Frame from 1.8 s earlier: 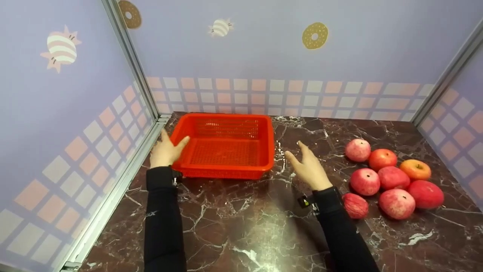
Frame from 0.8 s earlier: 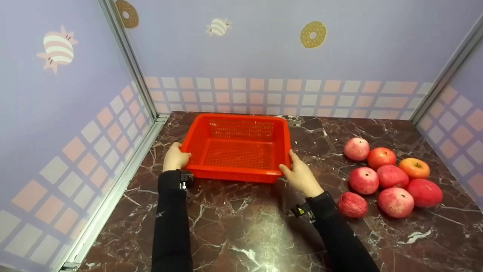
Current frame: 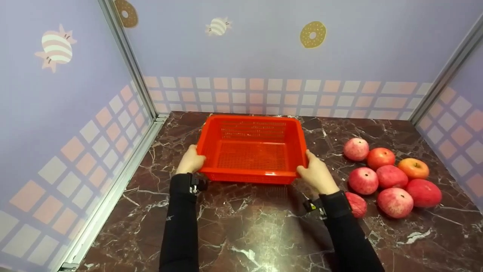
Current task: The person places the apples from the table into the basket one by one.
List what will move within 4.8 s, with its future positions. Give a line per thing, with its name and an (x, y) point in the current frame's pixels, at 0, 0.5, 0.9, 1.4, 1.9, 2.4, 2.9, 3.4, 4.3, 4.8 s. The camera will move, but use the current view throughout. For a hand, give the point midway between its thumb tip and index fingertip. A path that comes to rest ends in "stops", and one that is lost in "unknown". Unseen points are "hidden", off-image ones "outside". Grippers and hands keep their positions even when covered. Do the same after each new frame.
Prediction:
red plastic basket: (252, 149) (266, 150) (275, 151) stops
left hand: (199, 151) (212, 152) (219, 151) (222, 151) (222, 151) (221, 151) (222, 151) (222, 151) (224, 151) (223, 143)
right hand: (302, 154) (316, 156) (325, 158) (327, 159) (331, 155) (344, 163) (333, 189) (333, 201) stops

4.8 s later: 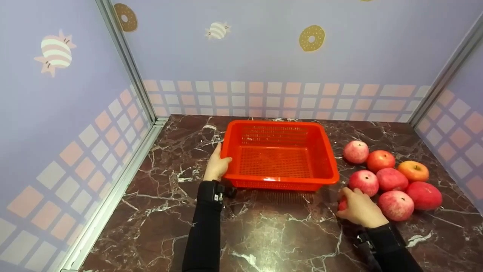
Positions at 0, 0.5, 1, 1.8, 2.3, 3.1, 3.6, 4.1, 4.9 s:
small wrinkled red apple: (351, 208) (351, 201) (349, 170) (303, 130) (296, 128) (297, 148) (298, 156) (299, 160) (298, 162)
right hand: (337, 203) (338, 197) (334, 165) (291, 128) (284, 125) (284, 146) (285, 152) (288, 158) (288, 159)

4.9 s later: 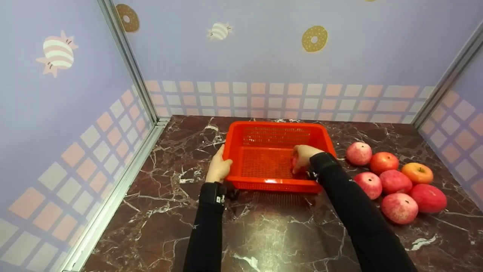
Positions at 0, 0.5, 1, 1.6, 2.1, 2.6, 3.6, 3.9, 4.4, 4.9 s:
right hand: (290, 161) (286, 155) (285, 151) (285, 145) (291, 136) (316, 125) (354, 158) (348, 165) (342, 170) (344, 174)

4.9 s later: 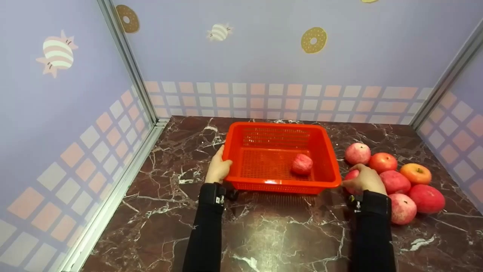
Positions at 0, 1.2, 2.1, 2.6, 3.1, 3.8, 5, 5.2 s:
round pink-red apple: (358, 182) (358, 175) (363, 161) (362, 145) (328, 126) (282, 127) (267, 150) (269, 156)
right hand: (343, 174) (344, 164) (355, 150) (352, 135) (316, 119) (270, 122) (256, 150) (257, 155)

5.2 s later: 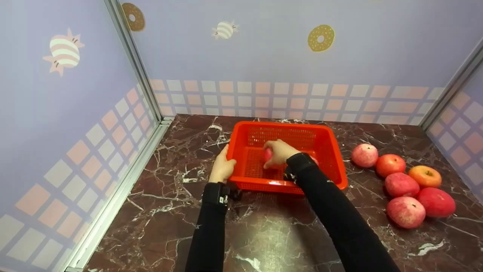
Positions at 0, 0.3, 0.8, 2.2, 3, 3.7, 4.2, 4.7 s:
right hand: (261, 155) (262, 157) (261, 156) (258, 149) (259, 140) (272, 129) (295, 121) (325, 125)

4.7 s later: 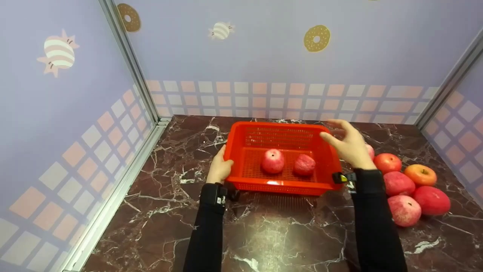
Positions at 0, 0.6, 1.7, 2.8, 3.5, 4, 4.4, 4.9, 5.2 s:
large mottled pink apple: (403, 211) (403, 211) (403, 211) (401, 211) (401, 208) (398, 200) (388, 185) (363, 161) (342, 156)
right hand: (321, 125) (368, 140) (393, 192) (388, 198) (391, 191) (387, 185) (375, 171) (349, 151) (330, 147)

